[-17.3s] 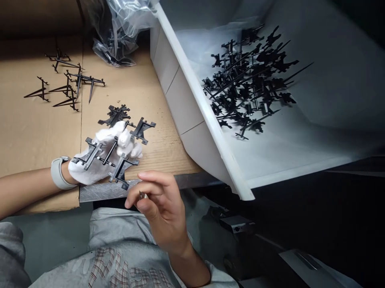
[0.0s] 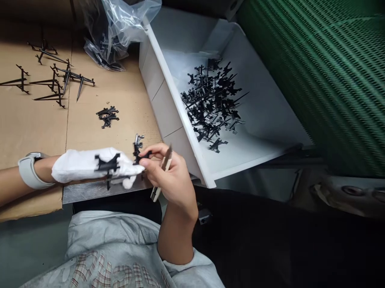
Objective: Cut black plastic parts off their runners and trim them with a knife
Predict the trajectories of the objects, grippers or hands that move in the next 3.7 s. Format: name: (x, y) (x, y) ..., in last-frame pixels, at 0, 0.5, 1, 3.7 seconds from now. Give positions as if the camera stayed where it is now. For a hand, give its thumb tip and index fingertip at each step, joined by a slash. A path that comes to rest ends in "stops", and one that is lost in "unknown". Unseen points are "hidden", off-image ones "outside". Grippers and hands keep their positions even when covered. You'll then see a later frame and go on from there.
black plastic runner: (120, 177) (126, 173) (131, 170) hidden
pale-handled trimming knife: (162, 171) (181, 174) (162, 173) (154, 186)
black plastic bracket: (138, 159) (178, 148) (137, 149) (130, 174)
right hand: (132, 158)/(140, 157) (171, 145)/(178, 155) (139, 150)/(139, 150) (124, 184)/(139, 178)

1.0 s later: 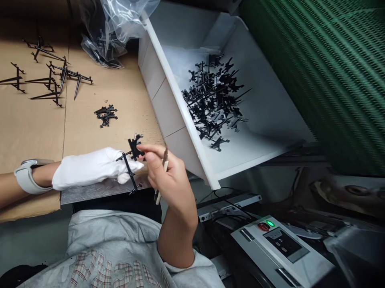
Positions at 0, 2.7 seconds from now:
pale-handled trimming knife: (162, 174) (153, 187)
black plastic bracket: (136, 149) (129, 175)
left hand: (149, 172)/(122, 178) (132, 170)/(115, 171)
right hand: (138, 150)/(138, 150) (122, 186)/(138, 179)

